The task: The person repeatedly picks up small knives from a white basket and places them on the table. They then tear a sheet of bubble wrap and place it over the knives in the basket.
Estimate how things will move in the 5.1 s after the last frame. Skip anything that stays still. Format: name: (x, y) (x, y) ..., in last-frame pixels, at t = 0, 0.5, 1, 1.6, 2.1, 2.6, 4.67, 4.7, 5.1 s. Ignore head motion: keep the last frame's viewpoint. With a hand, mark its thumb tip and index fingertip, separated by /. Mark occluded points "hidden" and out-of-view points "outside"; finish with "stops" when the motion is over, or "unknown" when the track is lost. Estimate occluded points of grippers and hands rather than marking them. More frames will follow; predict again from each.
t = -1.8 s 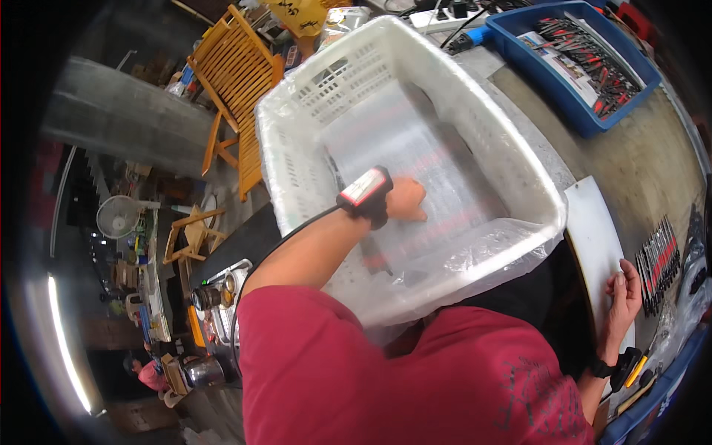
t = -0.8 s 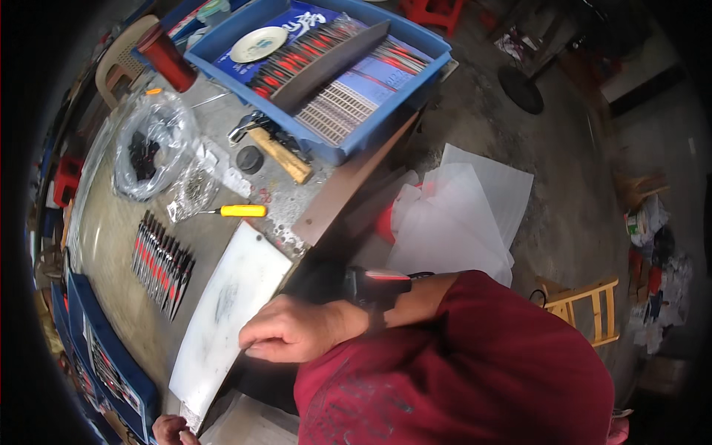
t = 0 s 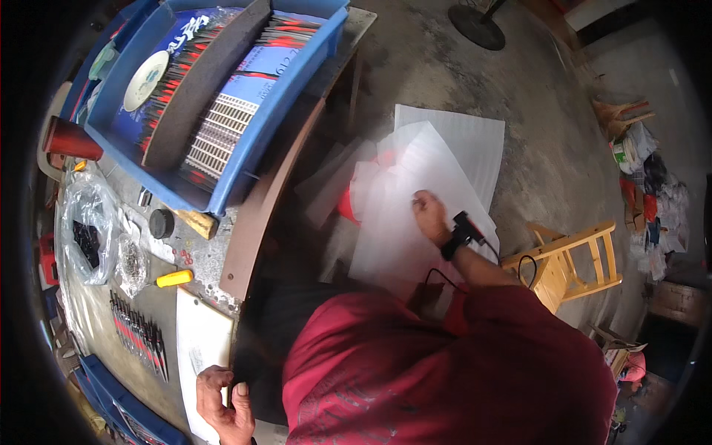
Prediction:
large white foam wrap sheet: (409, 211) (421, 213) (424, 199) (415, 180) (440, 214) (577, 183) (335, 369) (338, 364) (366, 355)
left hand: (244, 383)/(231, 380) (250, 365)/(239, 366) (252, 358)/(244, 356) (275, 327)/(266, 319) (339, 262)/(318, 226) (374, 242)/(339, 209) (374, 265)/(389, 238) (377, 267)/(393, 239) (390, 275)/(395, 246)
right hand: (414, 202)/(415, 194) (474, 205)/(480, 191) (478, 149)/(473, 156) (489, 115)/(470, 107) (554, 120)/(521, 92) (654, 176)/(640, 119) (422, 236)/(416, 176) (410, 238)/(407, 185) (455, 185)/(447, 152)

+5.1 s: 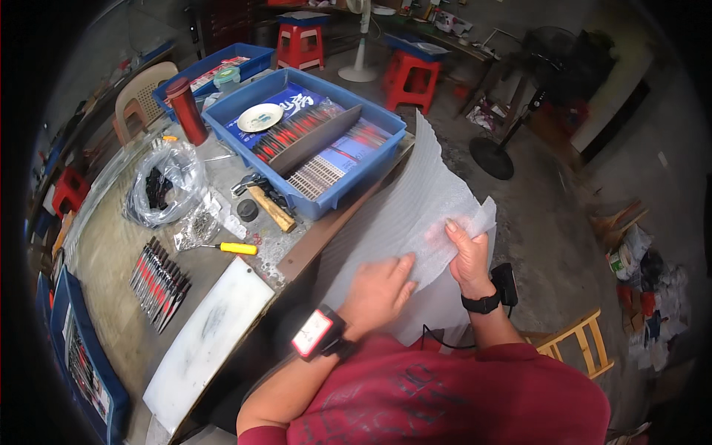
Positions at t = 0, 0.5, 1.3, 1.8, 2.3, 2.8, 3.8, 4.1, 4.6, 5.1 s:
large white foam wrap sheet: (412, 217) (418, 291) (424, 292) (420, 299) (421, 300) (420, 302) (408, 275) (390, 239) (370, 204) (357, 178)
long white foam wrap strip: hidden hidden hidden hidden hidden hidden hidden hidden (475, 290) (493, 282)
left hand: (403, 285)/(411, 259) (422, 242)/(427, 232) (406, 244)/(417, 239) (403, 250)/(416, 245) (403, 253)/(418, 246) (409, 249)/(419, 245) (415, 170)/(415, 161) (361, 107)/(358, 90) outside/(283, 4) outside
right hand: (448, 226)/(446, 212) (439, 261)/(430, 245) (447, 236)/(446, 221) (434, 241)/(431, 241) (429, 236)/(428, 239) (436, 241)/(433, 240) (444, 269)/(440, 269) (456, 286)/(452, 286) (477, 312)/(479, 314) (498, 321)/(500, 319)

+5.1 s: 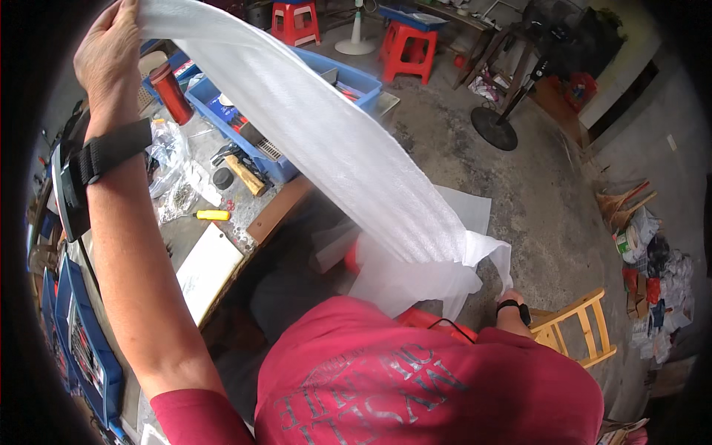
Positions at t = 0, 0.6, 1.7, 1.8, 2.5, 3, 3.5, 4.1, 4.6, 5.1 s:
large white foam wrap sheet: (328, 139) (319, 131) (395, 126) (433, 152) (426, 229) (393, 237) (362, 266) (278, 284) stops
long white foam wrap strip: (492, 254) (508, 263) (507, 235) (495, 260) (464, 269) (455, 247) (450, 270) (449, 286) (452, 252) (367, 194)
left hand: outside/(131, 0) (109, 20)/(104, 24) outside (405, 4)/outside (495, 120)/(497, 100) (420, 101)/(417, 69) (377, 110)/(380, 75) (354, 115)/(361, 83) (347, 142)/(345, 112) (383, 204)/(390, 193)
right hand: (497, 296)/(499, 294) (535, 286)/(538, 289) (565, 179)/(561, 174) (521, 184)/(517, 179) (472, 185)/(472, 181) (487, 196)/(485, 192) (477, 234)/(475, 234) (485, 252)/(486, 256) (470, 194)/(469, 197) (370, 108)/(355, 102)

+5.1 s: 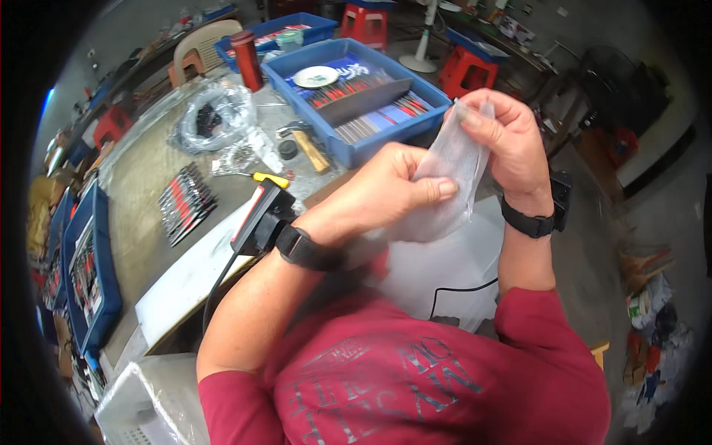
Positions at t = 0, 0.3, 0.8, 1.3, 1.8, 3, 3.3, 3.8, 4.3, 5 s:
long white foam wrap strip: (445, 184) (310, 123) (82, 214) (127, 230) (157, 211) (172, 220) (175, 218) (142, 209) (112, 266) outside
small white foam scrap: hidden (427, 63) (244, 67) (109, 125) (147, 89) (534, 113) hidden hidden hidden hidden
left hand: (458, 194)/(461, 190) (309, 48)/(324, 47) unknown
right hand: (465, 113)/(450, 106) (483, 52)/(440, 21) (203, 207)/(180, 203) (131, 140)/(125, 142) (162, 131)/(155, 130) (532, 113)/(516, 110) (491, 74)/(469, 68) (262, 255)/(242, 233) (228, 272)/(221, 270) (225, 262)/(225, 265)

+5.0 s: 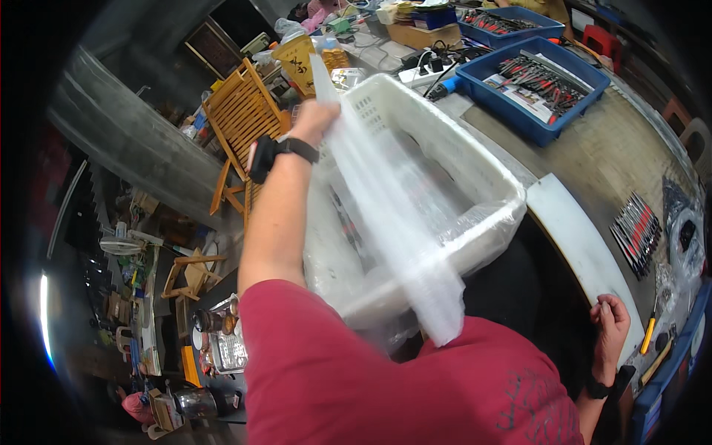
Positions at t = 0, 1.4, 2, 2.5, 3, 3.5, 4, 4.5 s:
long white foam wrap strip: (384, 211) (369, 244) (357, 247) (355, 245) (354, 245) (356, 251) (349, 228) (350, 222)
left hand: (338, 108)/(339, 110) (358, 202)/(344, 194) (338, 208)/(337, 206) (337, 203)/(336, 203) (361, 246)/(355, 244) (358, 251)/(353, 242) (364, 279)/(362, 271) (373, 289)/(367, 280)

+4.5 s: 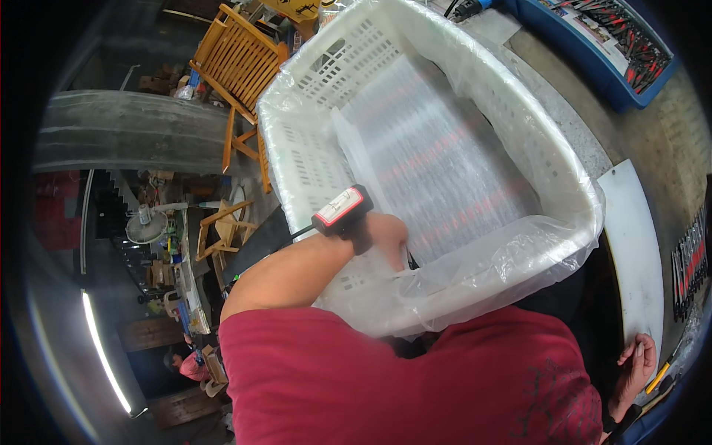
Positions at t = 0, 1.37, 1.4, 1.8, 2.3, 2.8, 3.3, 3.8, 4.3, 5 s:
left hand: (397, 267)/(391, 252) (398, 282)/(403, 279) (400, 282)/(404, 279) (394, 258)/(395, 259) (402, 263)/(389, 263) (401, 262)/(399, 267) (405, 242)/(408, 239) (400, 273)/(406, 262) (387, 280)/(406, 279) (391, 243)/(375, 232)
right hand: (641, 343)/(638, 336) (638, 360)/(637, 352) stops

